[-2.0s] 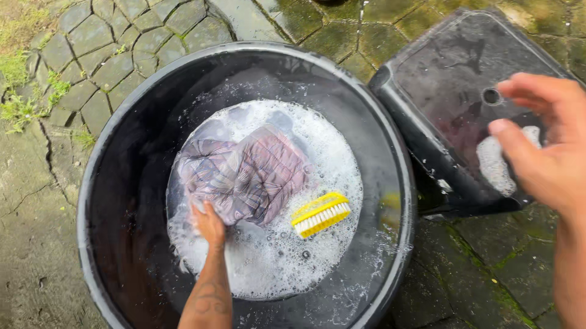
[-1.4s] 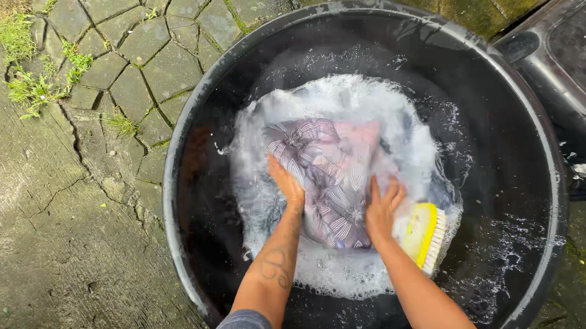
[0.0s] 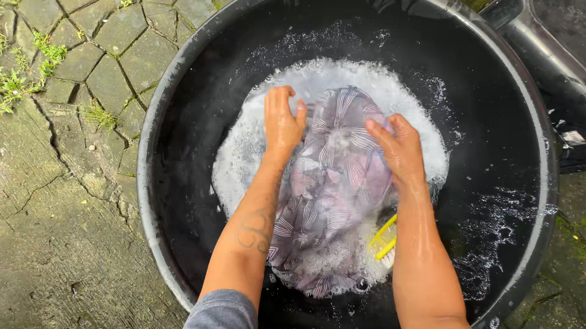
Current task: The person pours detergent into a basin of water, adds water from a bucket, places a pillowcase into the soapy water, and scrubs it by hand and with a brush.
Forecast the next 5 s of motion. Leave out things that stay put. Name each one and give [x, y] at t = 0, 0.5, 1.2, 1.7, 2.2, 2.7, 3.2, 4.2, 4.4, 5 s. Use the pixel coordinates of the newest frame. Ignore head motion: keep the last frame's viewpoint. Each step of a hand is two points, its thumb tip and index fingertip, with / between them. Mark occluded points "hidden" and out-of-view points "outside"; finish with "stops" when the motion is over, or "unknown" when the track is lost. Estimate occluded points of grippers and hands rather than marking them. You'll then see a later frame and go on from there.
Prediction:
patterned pillowcase: [331, 183] [337, 149] [327, 101] [325, 116] [392, 88] [341, 138] [333, 170] [350, 146] [351, 152] [342, 150]
yellow scrub brush: [386, 239] [386, 239] [386, 239] [386, 239] [386, 239] [386, 239] [386, 239] [373, 240] [351, 237] [310, 233]
left hand: [305, 105]/[295, 96] [332, 120]/[334, 94] [293, 157]/[298, 130] [290, 155]/[296, 139] [189, 54]/[217, 14] [268, 110]/[272, 91] [300, 157]/[294, 136] [280, 152]/[256, 140] [288, 165]/[272, 152] [269, 165]/[256, 168]
right hand: [371, 128]/[381, 123] [337, 157]/[341, 130] [373, 144]/[377, 130] [392, 148]/[382, 133] [514, 71]/[497, 47] [414, 94]/[401, 76] [356, 161]/[366, 137] [380, 260]/[367, 224] [362, 240]/[368, 206] [348, 248]/[342, 208]

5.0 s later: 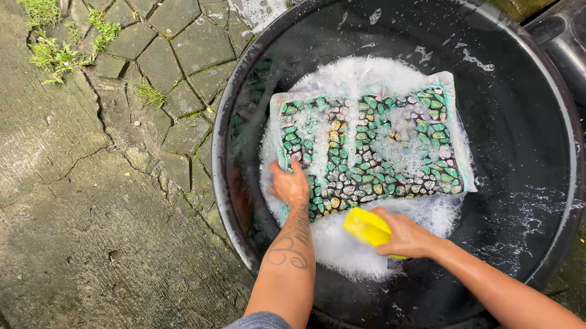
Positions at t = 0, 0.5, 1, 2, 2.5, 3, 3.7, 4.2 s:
patterned pillowcase: [371, 146] [367, 148] [378, 145] [378, 133] [377, 133] [380, 131] [380, 137] [379, 146]
yellow scrub brush: [374, 231] [360, 87] [309, 92] [297, 65] [265, 99] [258, 108] [291, 99] [328, 55]
left hand: [294, 161]/[278, 163] [280, 162]/[270, 159] [286, 165]/[277, 163] [290, 158]/[281, 157] [292, 156]/[283, 156] [293, 152]/[286, 156] [294, 157]/[285, 154] [294, 157]/[286, 154]
right hand: [381, 247]/[374, 206] [351, 123]/[346, 101] [328, 134]/[322, 116] [316, 125]/[308, 108] [306, 115]/[291, 101] [305, 143]/[290, 133] [323, 122]/[317, 103] [339, 110]/[336, 90]

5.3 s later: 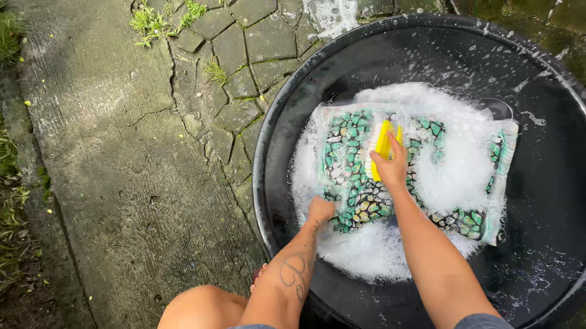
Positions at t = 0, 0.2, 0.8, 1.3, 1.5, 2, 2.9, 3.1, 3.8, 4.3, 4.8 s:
patterned pillowcase: [414, 172] [404, 187] [343, 202] [351, 172] [344, 163] [340, 151] [338, 155] [338, 159] [371, 175] [359, 195] [322, 190]
yellow scrub brush: [383, 150] [364, 176] [470, 202] [308, 172] [313, 121] [306, 114] [285, 133] [300, 123] [423, 170] [401, 155] [288, 125]
left hand: [332, 194]/[317, 186] [327, 181]/[311, 163] [260, 188]/[262, 172] [262, 169]/[254, 164] [261, 170]/[251, 168] [259, 162]/[251, 162] [259, 160]/[254, 156] [259, 158]/[265, 148] [310, 140]/[297, 126] [276, 172]/[270, 160] [245, 163]/[237, 164]
right hand: [372, 153]/[390, 134] [358, 177]/[372, 156] [448, 204]/[501, 188] [311, 176]/[330, 148] [295, 134]/[309, 114] [292, 129]/[308, 110] [277, 140]/[291, 120] [297, 126]/[312, 110] [418, 169]/[438, 157] [397, 150]/[417, 131] [272, 143]/[283, 119]

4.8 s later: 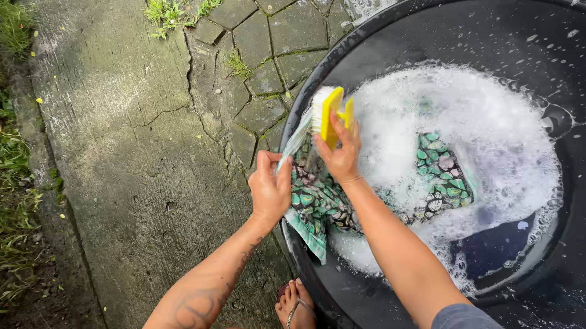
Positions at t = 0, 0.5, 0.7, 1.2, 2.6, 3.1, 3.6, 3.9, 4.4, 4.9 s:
patterned pillowcase: [375, 187] [367, 170] [366, 169] [361, 164] [366, 159] [368, 158] [373, 168] [374, 175] stops
yellow scrub brush: [331, 116] [339, 115] [340, 107] [320, 120] [316, 122] [309, 136] [337, 117] [340, 117] [314, 134] [323, 131]
left hand: [287, 160]/[278, 161] [283, 143]/[277, 146] [284, 144]/[279, 146] [284, 140]/[279, 141] [286, 139]/[280, 141] [285, 138]/[279, 141] [291, 144]/[285, 146] [292, 149]/[285, 152] [291, 144]/[286, 148] [286, 151]/[280, 157]
right hand: [313, 137]/[327, 110] [322, 132]/[343, 111] [316, 130]/[332, 107] [305, 141]/[316, 118] [305, 141]/[313, 117] [308, 143]/[317, 122] [318, 131]/[334, 111] [312, 138]/[329, 115] [310, 148]/[324, 123] [300, 152]/[316, 128]

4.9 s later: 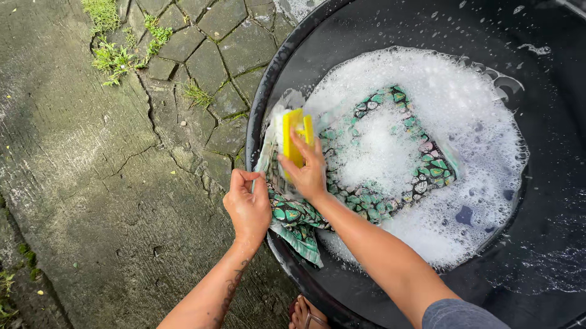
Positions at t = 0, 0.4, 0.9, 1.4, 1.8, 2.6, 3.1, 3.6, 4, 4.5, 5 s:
patterned pillowcase: [357, 174] [353, 184] [344, 177] [349, 176] [350, 172] [354, 172] [357, 173] [385, 140] [409, 143] [391, 154] [397, 159]
yellow scrub brush: [295, 142] [354, 116] [431, 104] [306, 117] [291, 144] [288, 134] [299, 127] [545, 136] [544, 112] [460, 81] [326, 123]
left hand: [261, 175]/[257, 183] [260, 176]/[255, 183] [257, 176]/[251, 177] [260, 181]/[252, 191] [260, 183]/[251, 196] [261, 180]/[252, 191] [260, 171]/[254, 173] [306, 103]/[301, 71] [327, 106]/[313, 84] [302, 117]/[285, 101] [288, 128]/[279, 117]
right hand: [279, 169]/[286, 142] [347, 128]/[364, 104] [419, 119]/[433, 98] [288, 142]/[301, 117] [286, 162]/[296, 136] [280, 158]/[286, 130] [298, 142]/[305, 112] [555, 142]/[540, 118] [563, 108]/[566, 90] [458, 91]/[478, 55] [318, 135]/[330, 103]

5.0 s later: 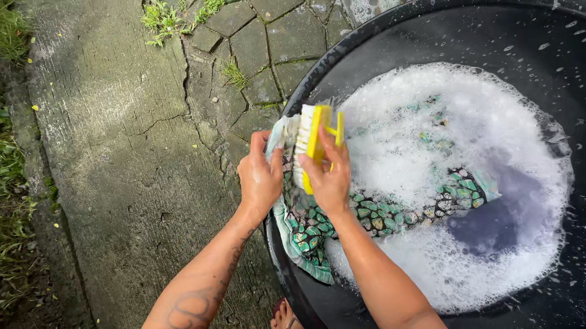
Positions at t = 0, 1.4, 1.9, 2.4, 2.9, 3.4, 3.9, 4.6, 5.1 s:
yellow scrub brush: [317, 147] [312, 151] [325, 144] [315, 147] [317, 145] [323, 149] [306, 156] [307, 156] [321, 133]
right hand: [307, 156]/[325, 129] [302, 161]/[316, 135] [309, 149]/[326, 124] [304, 157]/[320, 128] [305, 153]/[322, 127] [304, 155]/[322, 128] [300, 162]/[318, 136] [299, 168]/[315, 141] [304, 152]/[319, 120]

